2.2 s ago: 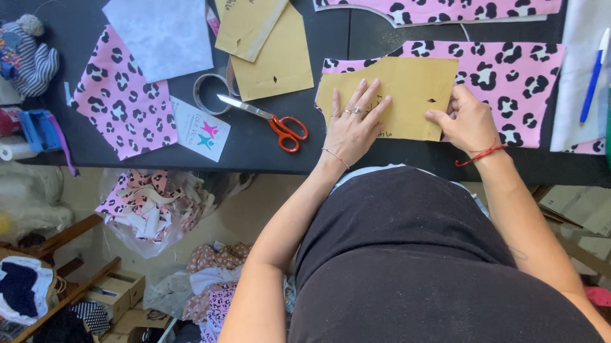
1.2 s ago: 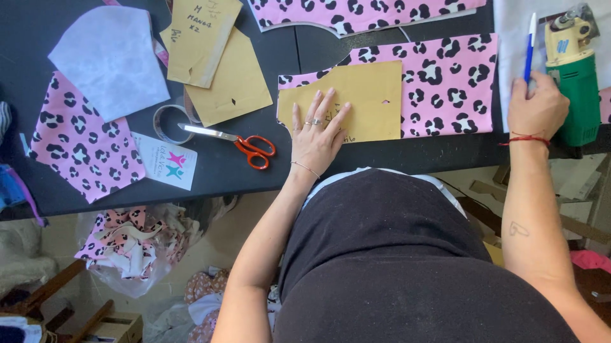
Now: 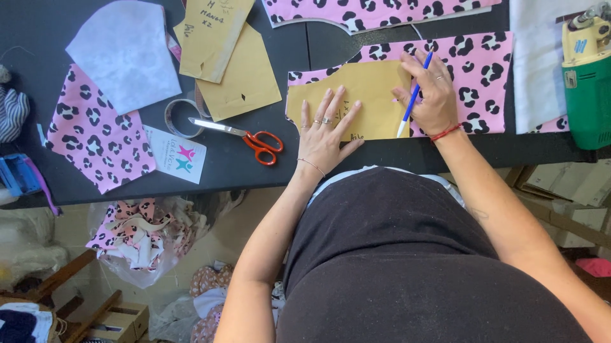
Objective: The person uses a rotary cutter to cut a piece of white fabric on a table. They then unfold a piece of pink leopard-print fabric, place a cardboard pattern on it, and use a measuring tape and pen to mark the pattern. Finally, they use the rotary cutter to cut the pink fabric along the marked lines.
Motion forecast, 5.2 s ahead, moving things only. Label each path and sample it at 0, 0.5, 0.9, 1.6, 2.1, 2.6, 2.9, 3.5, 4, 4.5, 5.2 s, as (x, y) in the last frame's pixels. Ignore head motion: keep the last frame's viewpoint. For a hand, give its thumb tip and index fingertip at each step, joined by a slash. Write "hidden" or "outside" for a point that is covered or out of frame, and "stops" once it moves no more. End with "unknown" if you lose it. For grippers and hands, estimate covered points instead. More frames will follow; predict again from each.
blue and white pen: (414, 94) (414, 95) (413, 95) (413, 93) (371, 94) (360, 107) (360, 108) (357, 107) (382, 101) (376, 84) (422, 116)
measuring tape: (174, 47) (174, 47) (174, 47) (174, 47) (174, 47) (174, 47) (174, 47) (174, 47) outside (234, 79) (263, 88)
left hand: (364, 138)/(359, 102) (364, 139)/(359, 103) (364, 138)/(359, 102) (364, 138)/(359, 102) (362, 140)/(359, 101) (362, 139)/(358, 103) (362, 139)/(357, 104) (216, 71)/(216, 64) outside (311, 104)/(337, 91) (362, 122)/(371, 118)
right hand: (389, 92)/(403, 62) (389, 90)/(402, 64) (389, 90)/(401, 63) (388, 100)/(404, 57) (349, 88)/(343, 68) (345, 99)/(337, 82) (345, 99)/(335, 83) (344, 100)/(335, 83) (367, 92)/(359, 75) (342, 83)/(344, 47) (380, 116)/(382, 88)

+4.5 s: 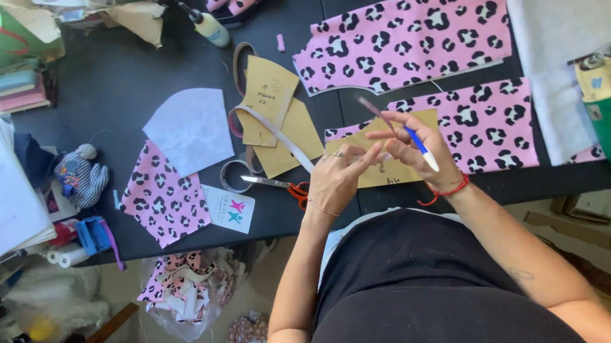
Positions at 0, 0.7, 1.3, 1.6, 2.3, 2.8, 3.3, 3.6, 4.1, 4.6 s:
blue and white pen: (418, 143) (455, 161) (477, 145) (477, 144) (473, 143) (477, 142) (481, 141) (481, 141) (472, 142) (472, 142)
measuring tape: (286, 143) (311, 148) (310, 165) (310, 165) (306, 165) stops
left hand: (357, 159)/(380, 148) (404, 170)/(412, 167) (380, 159)/(379, 154) (379, 158)/(379, 153) (376, 156)/(375, 153) (380, 155)/(374, 154) (383, 155)/(374, 154) (380, 156)/(373, 154) (372, 156)/(369, 152) (372, 156)/(369, 153)
right hand: (386, 142)/(381, 111) (419, 163)/(416, 139) (449, 141)/(451, 136) (450, 138)/(454, 133) (448, 139)/(454, 137) (457, 137)/(461, 136) (460, 138)/(467, 135) (456, 138)/(466, 134) (445, 138)/(456, 137) (446, 139)/(456, 138)

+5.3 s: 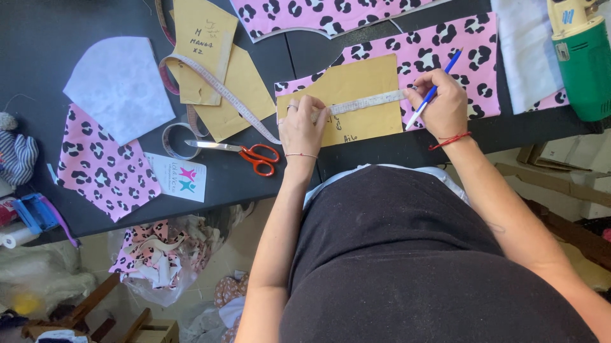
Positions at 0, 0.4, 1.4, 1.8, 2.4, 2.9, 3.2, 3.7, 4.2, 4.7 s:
blue and white pen: (433, 90) (432, 89) (311, 84) (366, 52) (428, 56) (429, 95) (431, 96) (432, 94) (448, 116) (479, 121)
measuring tape: (256, 123) (254, 126) (227, 123) (230, 125) (235, 120) (242, 124) (250, 127) stops
left hand: (326, 111)/(319, 108) (332, 114)/(339, 105) (327, 128)/(333, 108) (329, 126)/(332, 107) (340, 126)/(337, 109) (381, 126)/(395, 99) (382, 128)/(390, 101) (382, 127)/(391, 102) (390, 127)/(401, 99) (387, 142)/(398, 102)
right hand: (406, 88)/(416, 86) (405, 88)/(417, 82) (285, 90)/(284, 90) (334, 60)/(336, 58) (391, 53)/(395, 49) (403, 95)/(407, 76) (407, 93)/(410, 82) (407, 92)/(411, 80) (428, 96)/(428, 89) (463, 93)/(443, 104)

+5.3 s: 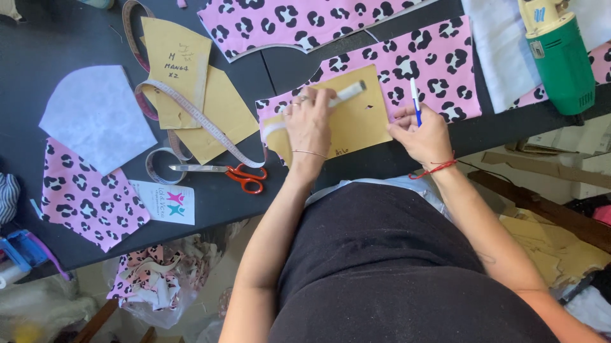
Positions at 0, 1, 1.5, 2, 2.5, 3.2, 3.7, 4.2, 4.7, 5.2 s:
tan cardboard bodice pattern: (332, 115) (342, 113) (342, 113) (197, 41) (178, 72) (167, 93) hidden hidden hidden hidden
blue and white pen: (416, 102) (420, 95) (441, 163) (465, 72) stops
measuring tape: (234, 151) (211, 151) stops
green electric rotary cutter: (559, 52) (559, 52) (559, 52) (546, 39) (564, 76) (434, 186) (432, 168) (428, 127) (423, 76) (469, 140)
pink leopard-print fabric piece: (390, 84) (390, 84) (390, 84) (390, 84) (390, 84) (390, 84) (390, 84) (390, 84) (324, 114) (299, 131)
left hand: (329, 109)/(330, 99) (380, 149)/(392, 93) (381, 147)/(390, 94) (189, 82)/(198, 55) (216, 86)/(220, 87) (376, 157)/(386, 140) (374, 157)/(382, 143) (371, 156)/(379, 143) (367, 158)/(371, 147) (345, 174)/(348, 166)
right hand: (391, 128)/(397, 117) (407, 89)/(407, 77) (425, 159)/(423, 162) (531, 76)/(579, 41) (548, 90)/(579, 64) (397, 198)/(426, 184) (385, 178)/(414, 166) (371, 141)/(402, 127) (374, 98)/(401, 83) (445, 170)/(449, 143)

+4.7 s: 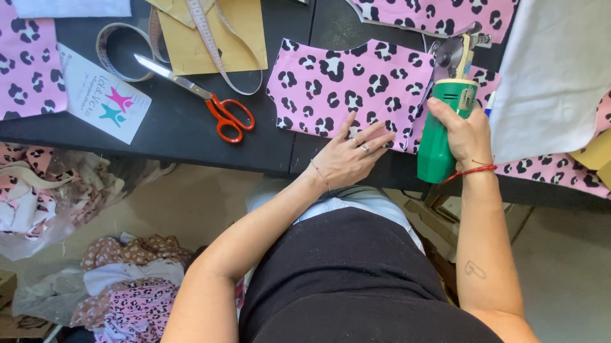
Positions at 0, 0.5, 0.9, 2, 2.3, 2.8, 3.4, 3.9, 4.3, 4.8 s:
green electric rotary cutter: (449, 107) (443, 181) (445, 158) (437, 148) (427, 138) (407, 118) (382, 94) (410, 146) (394, 127) (370, 122)
pink leopard-print fabric piece: (351, 93) (321, 96) (320, 91) (320, 92) (318, 91) (317, 90) (315, 89) (322, 120) stops
left hand: (378, 157)/(389, 148) (352, 162)/(358, 156) (374, 151)/(386, 131) (372, 147)/(380, 135) (372, 148)/(380, 135) (372, 149)/(380, 137) (375, 142)/(384, 130) (329, 121)/(308, 93) (342, 121)/(294, 75) (341, 122)/(294, 74)
right hand: (420, 101)/(441, 102) (433, 198)/(442, 176) (434, 175)/(442, 147) (430, 167)/(431, 132) (420, 158)/(424, 126) (402, 139)/(414, 112) (378, 113)/(393, 86) (407, 165)/(410, 133) (394, 146)/(392, 109) (364, 139)/(375, 108)

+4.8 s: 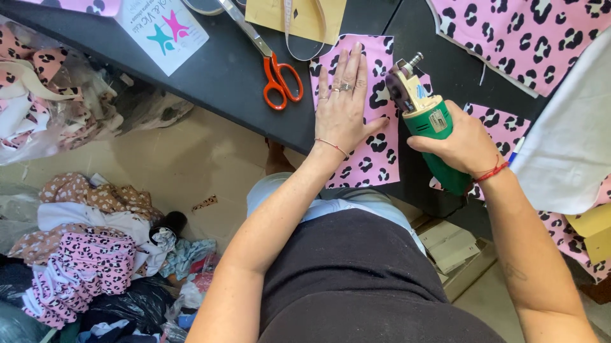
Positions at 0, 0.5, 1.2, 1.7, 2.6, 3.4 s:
green electric rotary cutter: (430, 124) (413, 99) (496, 137) (577, 182) (551, 218) hidden
pink leopard-print fabric piece: (358, 112) (357, 113) (363, 122) (361, 122) (360, 139) outside
narrow pink leopard-print scrap strip: (425, 84) (425, 84) (425, 84) (425, 84) (425, 84) (435, 105)
left hand: (386, 120)/(364, 57) (387, 122)/(363, 50) (371, 88)/(365, 49) (350, 70)/(321, 46) (352, 170)/(341, 174) outside
right hand: (410, 140)/(426, 115) (386, 110)/(405, 100) (455, 148)/(499, 115) (530, 179)/(587, 197) (394, 141)/(398, 140) (439, 151)/(446, 137)

